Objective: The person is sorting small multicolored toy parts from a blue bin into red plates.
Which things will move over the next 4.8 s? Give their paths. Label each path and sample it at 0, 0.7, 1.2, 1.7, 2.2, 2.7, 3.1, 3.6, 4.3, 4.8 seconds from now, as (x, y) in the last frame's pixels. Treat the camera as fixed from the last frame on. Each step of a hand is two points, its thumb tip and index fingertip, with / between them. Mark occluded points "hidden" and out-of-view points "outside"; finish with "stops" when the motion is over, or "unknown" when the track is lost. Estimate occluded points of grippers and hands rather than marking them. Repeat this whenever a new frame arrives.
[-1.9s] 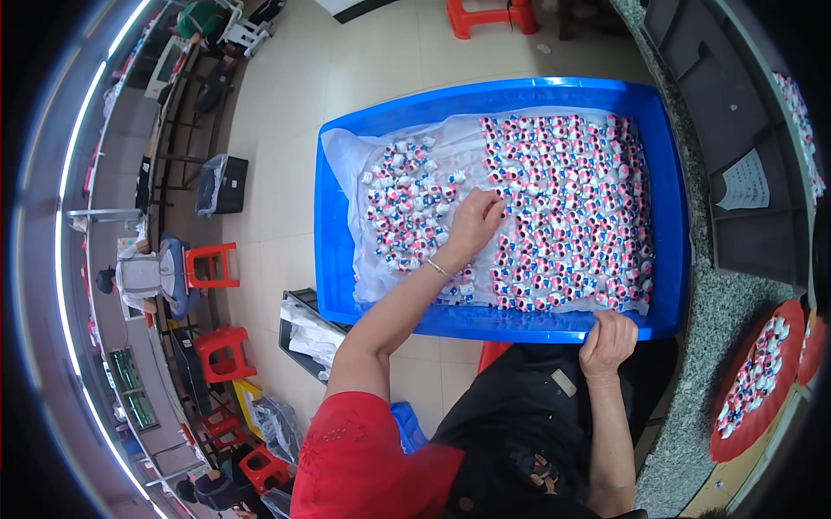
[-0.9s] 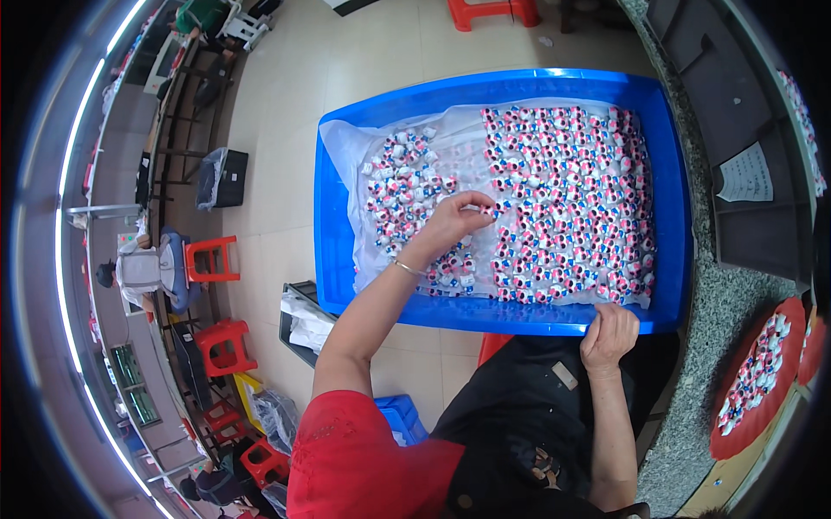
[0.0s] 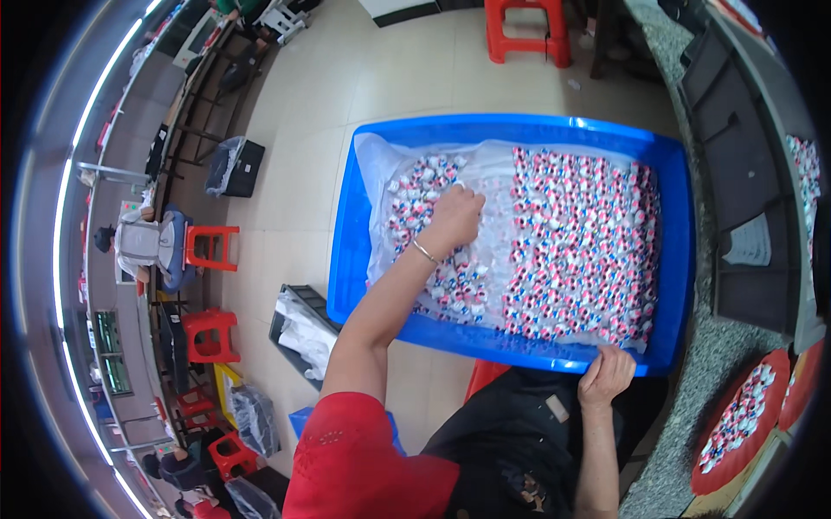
white, pink and blue toy figure: (460, 188) (494, 163) (499, 154) stops
white, pink and blue toy figure: hidden hidden hidden hidden hidden hidden (469, 202) (485, 182) (502, 179) (502, 179)
left hand: (473, 215)/(474, 208) (496, 172)/(492, 158) (493, 164)/(489, 153) (455, 166)/(456, 160) (498, 176)/(498, 163) (460, 185)/(459, 177) (463, 217)/(466, 213) (492, 193)/(490, 176) (466, 229)/(463, 216) (467, 229)/(469, 219)

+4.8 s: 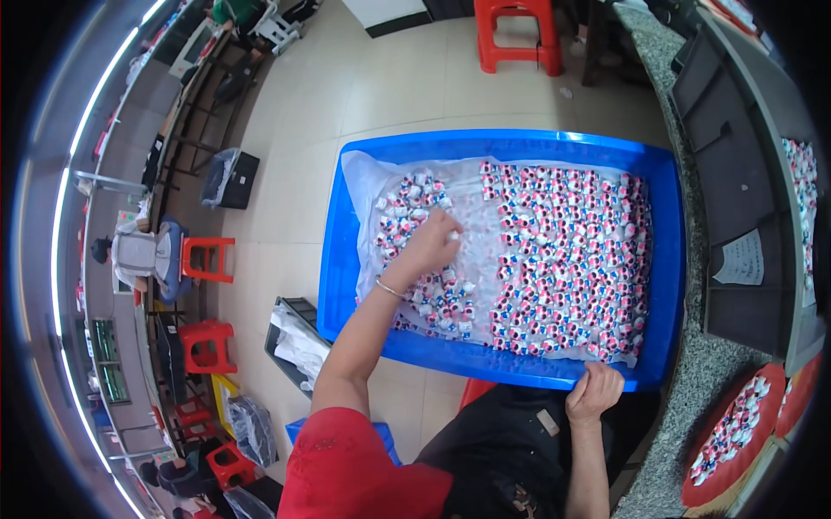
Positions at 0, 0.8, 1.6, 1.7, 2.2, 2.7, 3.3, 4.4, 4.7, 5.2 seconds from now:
white, pink and blue toy figure: (453, 236) (474, 196) (481, 188) (482, 188) (484, 181) (538, 268) (571, 411) (582, 425) (576, 424) (576, 418)
left hand: (455, 243)/(457, 232) (487, 203)/(478, 192) (498, 193)/(479, 184) (499, 190)/(480, 184) (496, 182)/(480, 181) (537, 279)/(528, 255) (563, 420)/(582, 394) (574, 433)/(594, 410) (568, 430)/(587, 408) (567, 425)/(585, 403)
right hand: (587, 372)/(590, 362) (587, 373)/(589, 363) (587, 373)/(589, 363) (587, 374)/(589, 364) (586, 372)/(589, 362) (589, 372)/(595, 356) (579, 417)/(584, 401) (591, 431)/(595, 417) (577, 433)/(585, 420) (584, 424)/(587, 409)

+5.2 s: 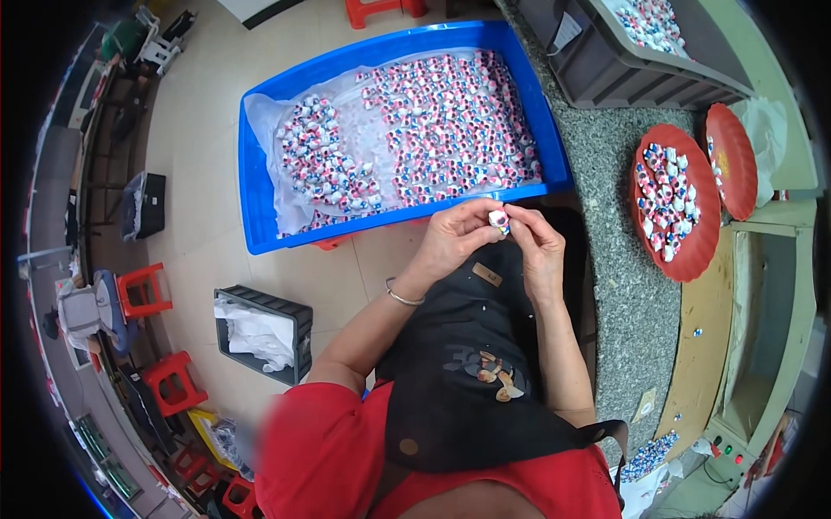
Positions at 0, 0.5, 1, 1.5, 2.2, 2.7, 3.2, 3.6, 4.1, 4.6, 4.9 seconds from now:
white, pink and blue toy figure: (499, 221) (506, 224) (508, 218) (509, 227) (507, 221) (511, 209) (567, 209) (474, 193) (356, 92) hidden hidden
left hand: (495, 232)/(500, 204) (500, 235)/(504, 210) (501, 230)/(505, 203) (504, 232)/(509, 216) (501, 232)/(501, 210) (506, 217)/(510, 198) (554, 216)/(572, 196) (464, 199)/(480, 180) (365, 95)/(360, 85) (347, 92)/(345, 87) (332, 108)/(326, 104)
right hand: (509, 223)/(504, 208) (497, 235)/(505, 216) (507, 233)/(510, 205) (510, 226)/(511, 215) (504, 238)/(505, 207) (513, 227)/(515, 196) (558, 227)/(577, 200) (480, 209)/(485, 190) (477, 196)/(475, 188) stops

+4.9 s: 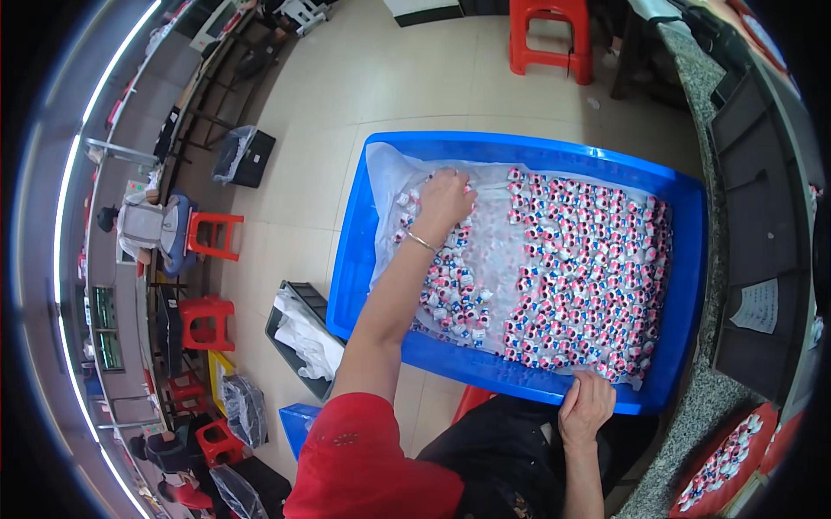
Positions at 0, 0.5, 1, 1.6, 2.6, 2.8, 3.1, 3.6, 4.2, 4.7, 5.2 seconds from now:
white, pink and blue toy figure: (469, 189) (468, 186) (486, 216) (516, 228) hidden hidden hidden hidden hidden hidden hidden
white, pink and blue toy figure: hidden hidden hidden (470, 203) (512, 246) (510, 244) (510, 244) (510, 244) hidden hidden hidden
white, pink and blue toy figure: hidden hidden hidden hidden hidden hidden (487, 289) (489, 263) (505, 257) hidden hidden
left hand: (469, 189)/(463, 181) (463, 191)/(464, 183) (491, 225)/(492, 211) (474, 206)/(472, 193) (510, 257)/(519, 238) (503, 256)/(512, 235) (486, 297)/(484, 288) (492, 280)/(495, 262) (508, 268)/(508, 248) (487, 322)/(487, 309) (503, 288)/(509, 273)

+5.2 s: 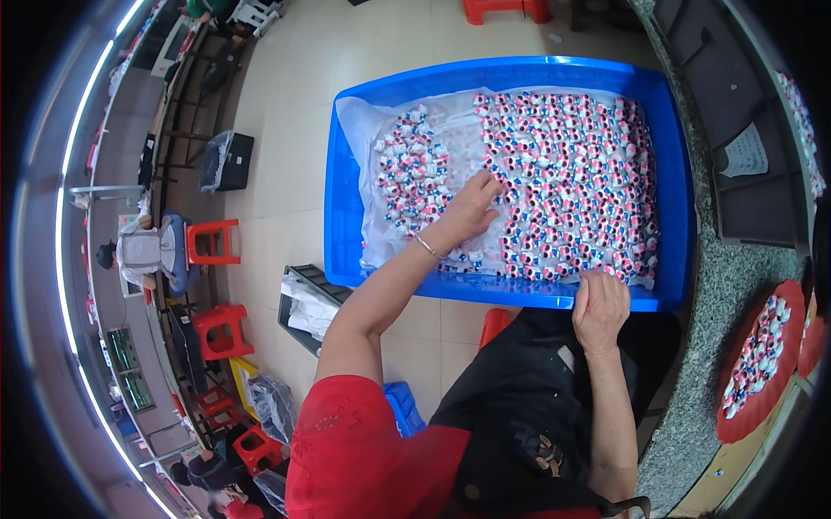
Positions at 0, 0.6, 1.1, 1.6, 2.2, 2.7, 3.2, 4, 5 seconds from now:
white, pink and blue toy figure: hidden (481, 261) (493, 219) (497, 212) (497, 212) hidden hidden hidden hidden
white, pink and blue toy figure: hidden hidden hidden (465, 231) (473, 231) (487, 226) hidden hidden hidden
left hand: (495, 210)/(498, 193) (471, 258)/(484, 255) (495, 225)/(489, 215) (471, 231)/(476, 219) (485, 245)/(489, 230) (493, 237)/(492, 225) (464, 251)/(469, 241) (493, 253)/(490, 244) (486, 268)/(480, 254)

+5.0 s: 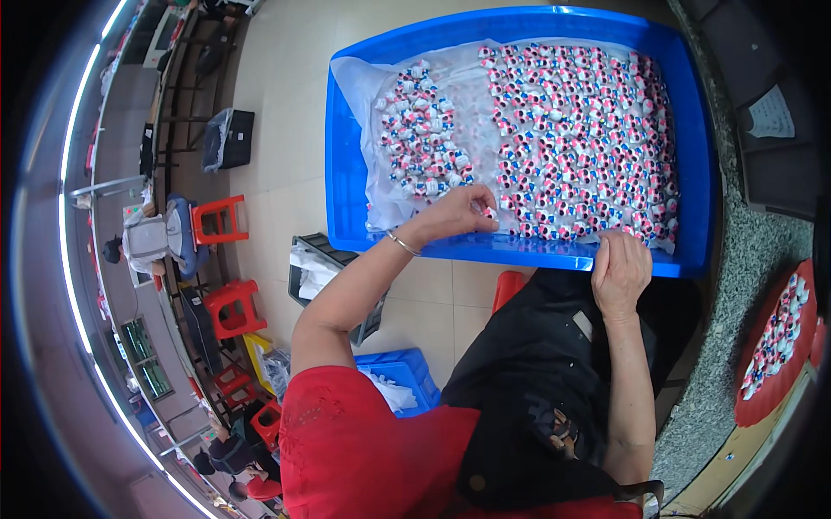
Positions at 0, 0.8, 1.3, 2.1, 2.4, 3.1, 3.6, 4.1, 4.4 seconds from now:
white, pink and blue toy figure: hidden hidden (464, 186) (496, 219) (502, 228) hidden hidden hidden hidden
white, pink and blue toy figure: hidden hidden hidden hidden hidden (473, 136) (472, 61) stops
left hand: (497, 227)/(491, 213) (468, 188)/(460, 175) (466, 197)/(473, 178) (500, 236)/(499, 228) (496, 236)/(495, 231) (471, 146)/(472, 136) (470, 71)/(471, 60) (424, 78)/(422, 68) (423, 79)/(417, 70)

